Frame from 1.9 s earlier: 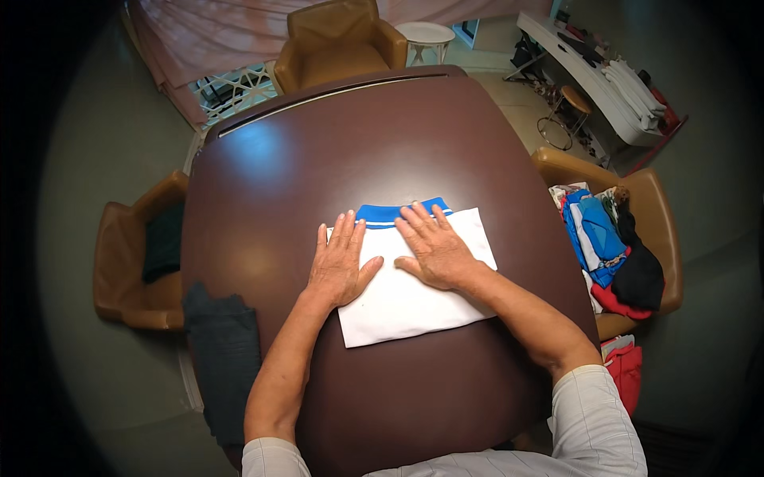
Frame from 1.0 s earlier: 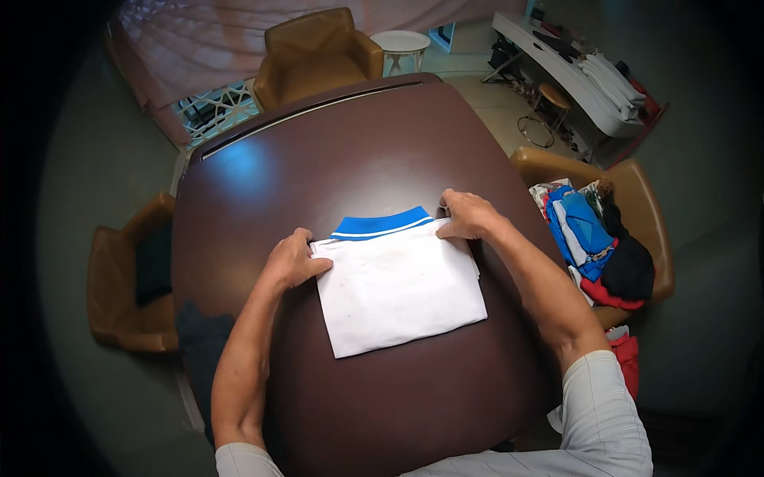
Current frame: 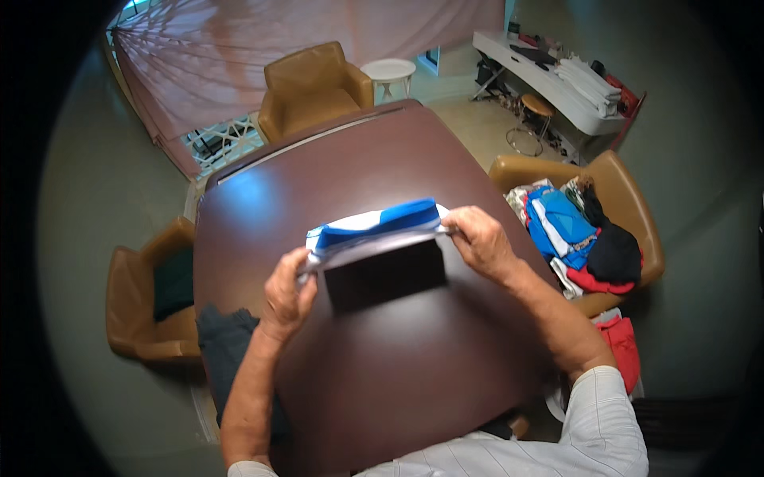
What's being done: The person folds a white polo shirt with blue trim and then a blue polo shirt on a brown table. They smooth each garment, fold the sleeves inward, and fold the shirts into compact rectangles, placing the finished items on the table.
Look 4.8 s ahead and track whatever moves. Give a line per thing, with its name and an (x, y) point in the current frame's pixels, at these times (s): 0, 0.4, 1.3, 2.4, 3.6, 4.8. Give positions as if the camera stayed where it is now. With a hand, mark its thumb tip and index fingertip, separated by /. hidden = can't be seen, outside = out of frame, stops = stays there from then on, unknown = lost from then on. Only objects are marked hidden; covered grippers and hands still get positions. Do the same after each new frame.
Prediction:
white polo shirt with blue trim: (378, 234) (404, 322) (409, 338) stops
left hand: (310, 271)/(306, 248) (353, 375)/(361, 363) (409, 374)/(410, 356) (438, 402)/(433, 377) (428, 402)/(421, 378) (422, 414)/(418, 390)
right hand: (453, 229)/(450, 224) (470, 340)/(465, 338) (453, 375)/(449, 370) (411, 363)/(408, 335) (433, 362)/(429, 335) (402, 368)/(395, 350)

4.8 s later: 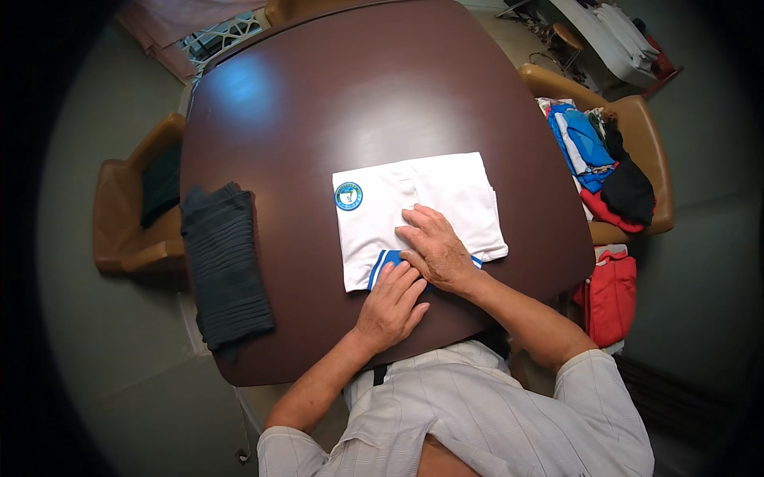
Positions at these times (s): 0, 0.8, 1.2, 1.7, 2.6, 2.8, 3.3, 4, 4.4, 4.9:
left hand: (424, 309)/(423, 279) (394, 334)/(379, 291) (407, 334)/(398, 292) (398, 338)/(393, 303) (397, 337)/(396, 302) (417, 316)/(417, 280) (436, 307)/(438, 262) (471, 289)/(474, 267) (468, 275)/(469, 268) (468, 280)/(470, 276)
right hand: (407, 252)/(401, 230) (404, 252)/(398, 228) (404, 254)/(398, 229) (401, 261)/(397, 231) (434, 336)/(439, 300) (439, 322)/(447, 285) (435, 319)/(450, 278) (498, 254)/(499, 250) (490, 257)/(493, 252) (491, 264)/(494, 259)

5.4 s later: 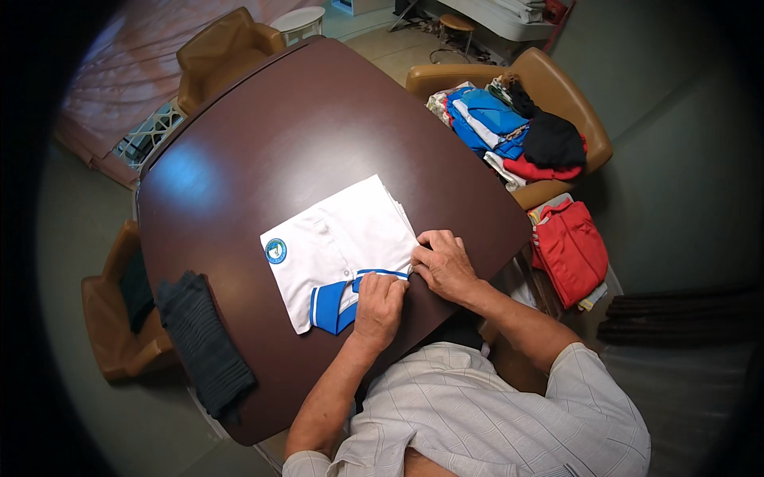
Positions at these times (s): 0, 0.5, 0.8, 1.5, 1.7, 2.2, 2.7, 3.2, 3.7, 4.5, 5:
left hand: (402, 288)/(405, 285) (402, 293)/(405, 285) (412, 294)/(407, 276) (407, 289)/(404, 286) (407, 292)/(404, 289) (409, 293)/(406, 280) (410, 295)/(409, 280) (409, 294)/(409, 278) (415, 299)/(410, 279) (345, 309)/(328, 274) (342, 308)/(326, 275)
right hand: (416, 266)/(417, 261) (415, 272)/(416, 266) (418, 275)/(419, 269) (411, 256)/(412, 246) (410, 259)/(412, 247) (420, 273)/(415, 242) (420, 262)/(421, 236) (408, 259)/(419, 227) (415, 265)/(418, 235) (345, 286)/(335, 250) (345, 280)/(340, 246)

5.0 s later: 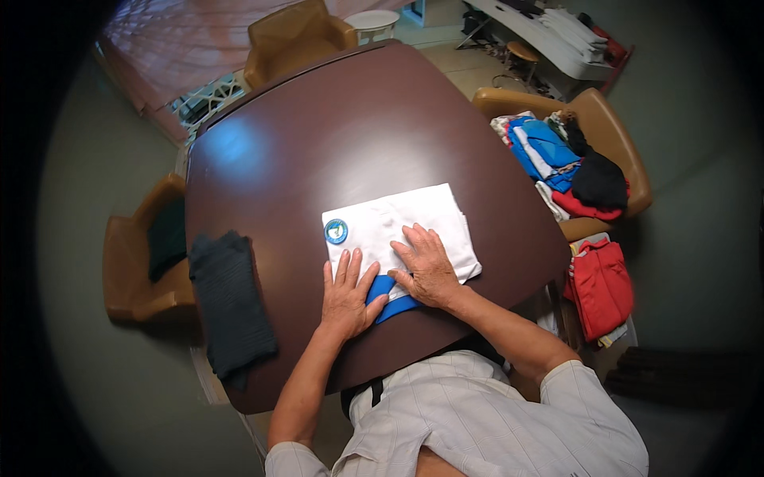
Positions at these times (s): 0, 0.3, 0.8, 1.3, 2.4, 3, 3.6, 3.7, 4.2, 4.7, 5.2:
white polo shirt with blue trim: (400, 248) (398, 245) (404, 252) (402, 256) (304, 286) (280, 303) (278, 305) (279, 306) (272, 301) (236, 304) (236, 304)
left hand: (383, 299)/(375, 265) (384, 299)/(375, 266) (379, 298)/(361, 271) (339, 259)/(352, 263) (292, 336)/(281, 321) (300, 347)/(288, 340) (300, 349)/(289, 344) (305, 355)/(290, 352) (321, 318)/(283, 308) (299, 310)/(270, 297) (419, 230)/(410, 202)
right hand: (394, 272)/(396, 240) (446, 243)/(462, 212) (451, 244)/(467, 227) (452, 246)/(468, 234) (328, 221)/(320, 211) (253, 244)/(249, 234) (263, 240)/(257, 233) (263, 240)/(255, 229) (273, 284)/(257, 263) (277, 277)/(268, 260) (467, 158)/(464, 150)

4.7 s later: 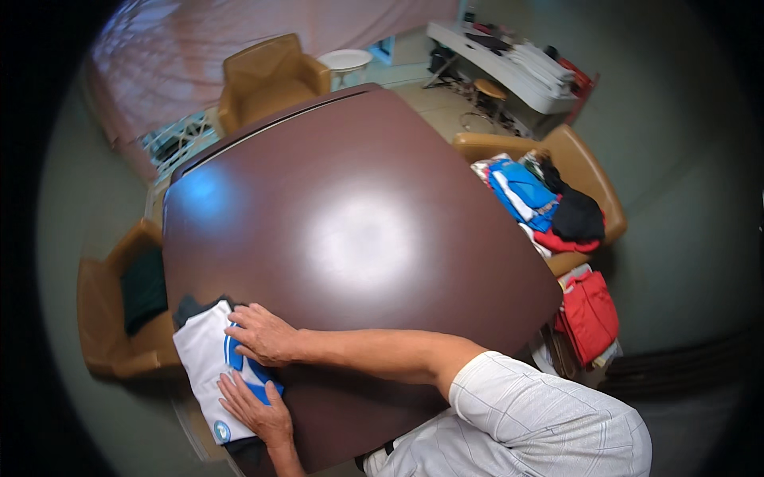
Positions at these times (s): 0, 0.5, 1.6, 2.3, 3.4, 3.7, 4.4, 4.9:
blue polo shirt: (528, 186) (528, 186) (519, 190) (433, 151) (356, 306) (291, 266) (368, 336) (358, 330)
left hand: (267, 383)/(235, 370) (391, 296)/(379, 266) (414, 308)/(404, 278) (399, 310)/(389, 287) (191, 290)/(186, 273) (187, 315)/(160, 290) (305, 352)/(295, 333) (292, 343)/(285, 341)
right hand: (241, 349)/(230, 331) (440, 213)/(436, 204) (538, 199)/(541, 198) (473, 135)/(467, 130) (525, 149)/(522, 134) (486, 128)/(480, 118) (456, 256)/(474, 236) (414, 272)/(414, 261)

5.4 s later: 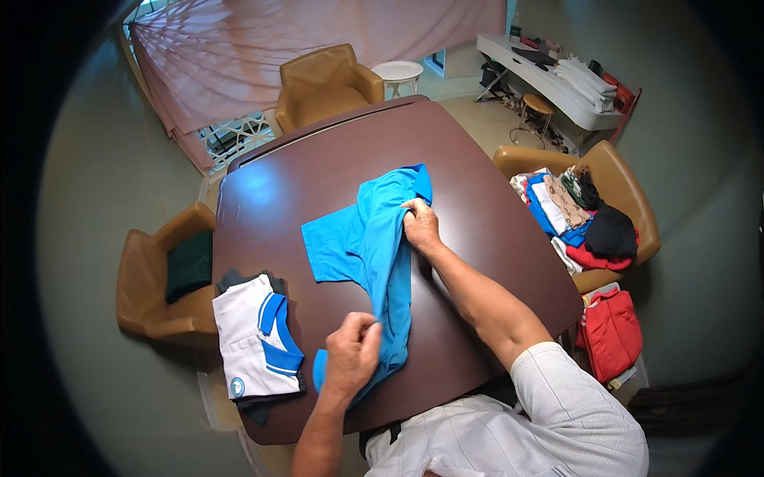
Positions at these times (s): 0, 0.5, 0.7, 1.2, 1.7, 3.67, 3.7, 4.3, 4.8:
blue polo shirt: (380, 262) (445, 293) (445, 293) (437, 285) (414, 284) (410, 267) (409, 265) (408, 246) (403, 245)
left hand: (377, 324)/(374, 324) (496, 335)/(501, 320) (397, 292)/(389, 279) (348, 267)/(337, 261) (277, 273)/(273, 265) (385, 204)/(382, 209) (384, 205)/(380, 210) (380, 210)/(381, 204) (355, 215)/(354, 209)
right hand: (407, 210)/(405, 205) (486, 221)/(487, 217) (457, 241)/(459, 231) (411, 243)/(411, 234) (516, 218)/(512, 213) (416, 190)/(417, 192) (416, 191)/(416, 192) (431, 219)/(415, 195) (423, 197)/(422, 187)

